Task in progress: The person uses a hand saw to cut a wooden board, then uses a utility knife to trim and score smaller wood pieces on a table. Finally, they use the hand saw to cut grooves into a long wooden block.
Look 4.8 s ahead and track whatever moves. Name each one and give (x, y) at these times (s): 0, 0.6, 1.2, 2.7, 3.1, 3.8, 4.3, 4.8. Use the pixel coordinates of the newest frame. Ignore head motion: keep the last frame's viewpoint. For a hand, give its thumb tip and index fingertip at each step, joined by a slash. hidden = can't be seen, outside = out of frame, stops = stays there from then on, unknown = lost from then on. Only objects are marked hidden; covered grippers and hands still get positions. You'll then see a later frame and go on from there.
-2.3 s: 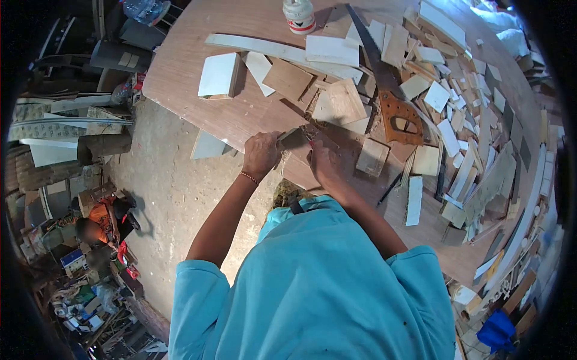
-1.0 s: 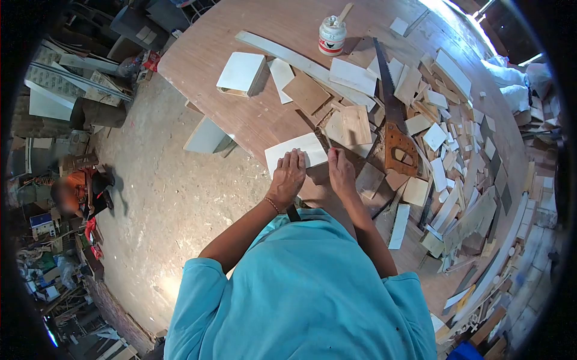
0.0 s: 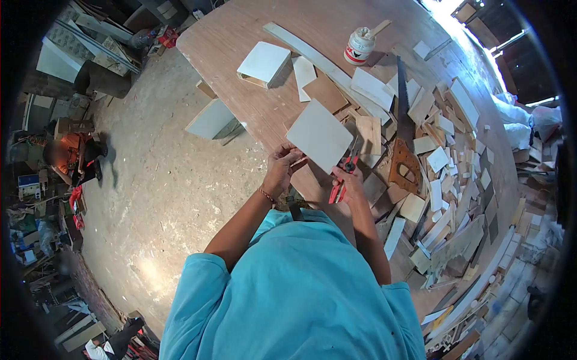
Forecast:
small white-faced wooden box: (319, 136) (291, 125) (314, 65) (319, 62) stops
red utility knife: (341, 180) (348, 177) (338, 122) (332, 99) (336, 103) (361, 150) (380, 185) (373, 181)
left hand: (298, 152)/(296, 147) (271, 126)/(272, 122) (296, 60)/(297, 57) (303, 61)/(303, 59) (307, 62)/(314, 61) (308, 142)/(321, 127) (369, 175)/(373, 171) (394, 195)/(400, 195)
right hand: (334, 168)/(341, 162) (339, 170)/(345, 169) (326, 131)/(340, 122) (323, 106)/(339, 100) (322, 111)/(339, 110) (359, 165)/(367, 154) (382, 191)/(390, 188) (418, 222)/(422, 222)

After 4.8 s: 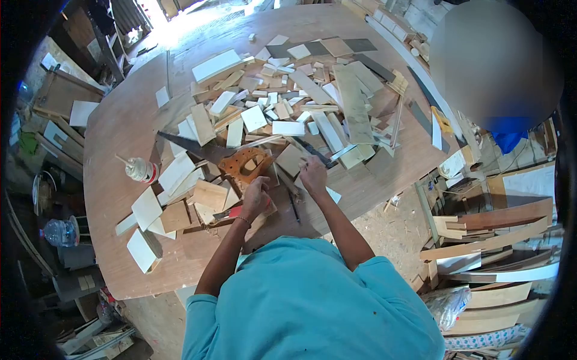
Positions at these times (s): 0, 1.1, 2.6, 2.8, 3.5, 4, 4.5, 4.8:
long grooved wooden block: (353, 104) (301, 114) (191, 234) (188, 246) (190, 236) (214, 207) (209, 201) (261, 209)
hand saw with brown wooden handle: (221, 157) (221, 157) (221, 157) (221, 157) (221, 157) (241, 161) (241, 165) (299, 186)
left hand: (263, 188)/(267, 180) (273, 156)/(270, 153) (209, 251)/(207, 246) (206, 260)/(204, 256) (211, 258)/(207, 252) (224, 231)/(223, 224) (210, 228)/(210, 222) (248, 237)/(253, 222)
right hand: (301, 163)/(303, 158) (334, 146)/(311, 144) (220, 232)/(220, 230) (214, 243)/(214, 234) (218, 247)/(219, 237) (254, 183)/(250, 178) (249, 189)/(248, 191) (287, 220)/(294, 217)

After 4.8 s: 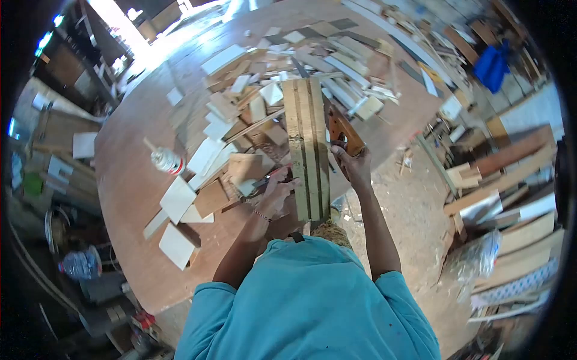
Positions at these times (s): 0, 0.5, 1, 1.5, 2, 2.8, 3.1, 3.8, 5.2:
long grooved wooden block: (307, 148) (420, 172) (458, 172) (462, 157) (465, 139) (472, 134) (464, 125) (452, 116) (452, 119)
hand saw with brown wooden handle: (335, 121) (441, 171) (474, 173) (478, 162) (479, 146) (482, 143) (479, 135) (485, 126) (484, 114)
left hand: (299, 180)/(300, 167) (407, 181)/(405, 174) (459, 158)/(459, 153) (459, 143)/(459, 143) (466, 133)/(464, 126) (473, 121)/(467, 122) (468, 115)/(460, 117) (454, 109)/(450, 103) (456, 110)/(456, 105)
right hand: (335, 146)/(340, 144) (427, 180)/(433, 173) (465, 173)/(467, 176) (469, 161)/(471, 158) (472, 144)/(473, 144) (478, 139)/(478, 140) (479, 135)/(476, 141) (487, 130)/(484, 134) (485, 118)/(485, 121)

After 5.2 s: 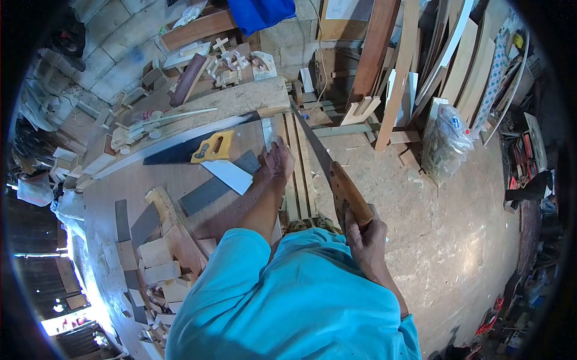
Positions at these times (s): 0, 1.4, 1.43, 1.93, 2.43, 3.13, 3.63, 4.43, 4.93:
hand saw with brown wooden handle: (335, 174) (325, 166) (325, 166) (319, 169) (318, 170) (315, 165) (306, 151) (308, 138) (306, 137)
left hand: (286, 147)/(279, 138) (268, 148)/(273, 132) (268, 148)/(273, 130) (286, 147)/(282, 134) (273, 141)/(277, 125) (278, 141)/(273, 128) (283, 141)/(281, 128) (286, 139)/(283, 126) (284, 140)/(278, 128)
right hand: (349, 216)/(352, 211) (325, 210)/(334, 200) (325, 209)/(334, 200) (320, 215)/(329, 204) (318, 220)/(327, 207) (313, 203)/(324, 200) (305, 187)/(311, 183) (312, 172)/(317, 173) (308, 173)/(314, 171)

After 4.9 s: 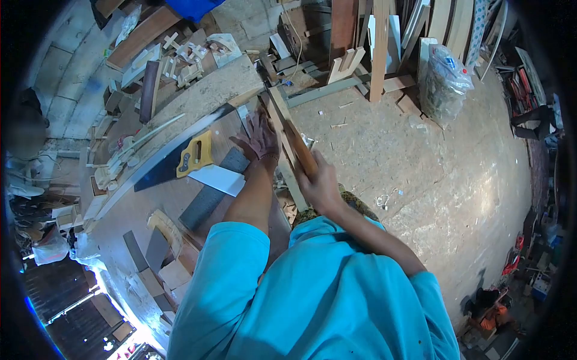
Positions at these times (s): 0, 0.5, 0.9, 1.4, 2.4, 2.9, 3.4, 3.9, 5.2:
long grooved wooden block: (287, 151) (288, 150) (287, 151) (287, 151) (283, 149) (289, 170) (290, 175) (290, 174) (292, 180)
hand saw with brown wooden handle: (288, 125) (295, 138) (293, 134) (306, 139) (290, 126) (276, 102) (277, 101) (277, 107) (283, 104)
left hand: (267, 126)/(257, 113) (269, 123)/(259, 112) (268, 124)/(258, 112) (266, 125)/(259, 112) (269, 124)/(261, 111) (267, 125)/(261, 111) (270, 124)/(265, 108) (246, 129)/(252, 112) (272, 121)/(262, 106)
right hand: (301, 169)/(307, 164) (308, 174)/(313, 168) (303, 171)/(309, 166) (310, 183)/(317, 173) (301, 169)/(308, 158) (280, 139)/(290, 126) (279, 138)/(289, 123) (282, 134)/(290, 127) (284, 126)/(297, 123)

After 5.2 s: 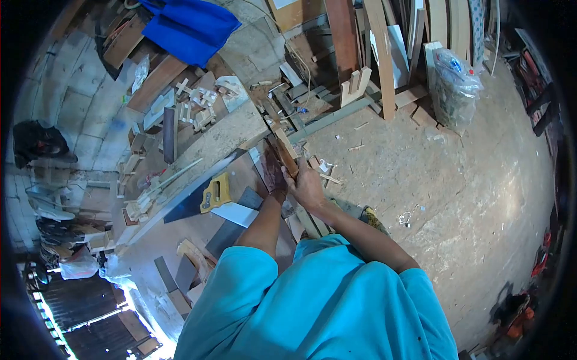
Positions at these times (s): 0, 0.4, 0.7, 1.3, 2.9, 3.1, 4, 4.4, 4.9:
long grooved wooden block: (303, 212) (302, 209) (298, 191) (296, 187) (299, 202) (294, 185) (292, 184) (289, 185) (297, 202)
hand saw with brown wooden handle: (281, 151) (281, 151) (278, 151) (272, 167) (274, 151) (289, 169) (290, 164) (286, 165) (273, 142)
right hand: (284, 171)/(297, 166) (286, 174)/(296, 168) (288, 176)/(296, 174) (282, 186)/(290, 183) (279, 178)/(286, 168) (297, 203)/(306, 190) (296, 199)/(306, 188) (293, 196)/(302, 188) (276, 167)/(286, 159)

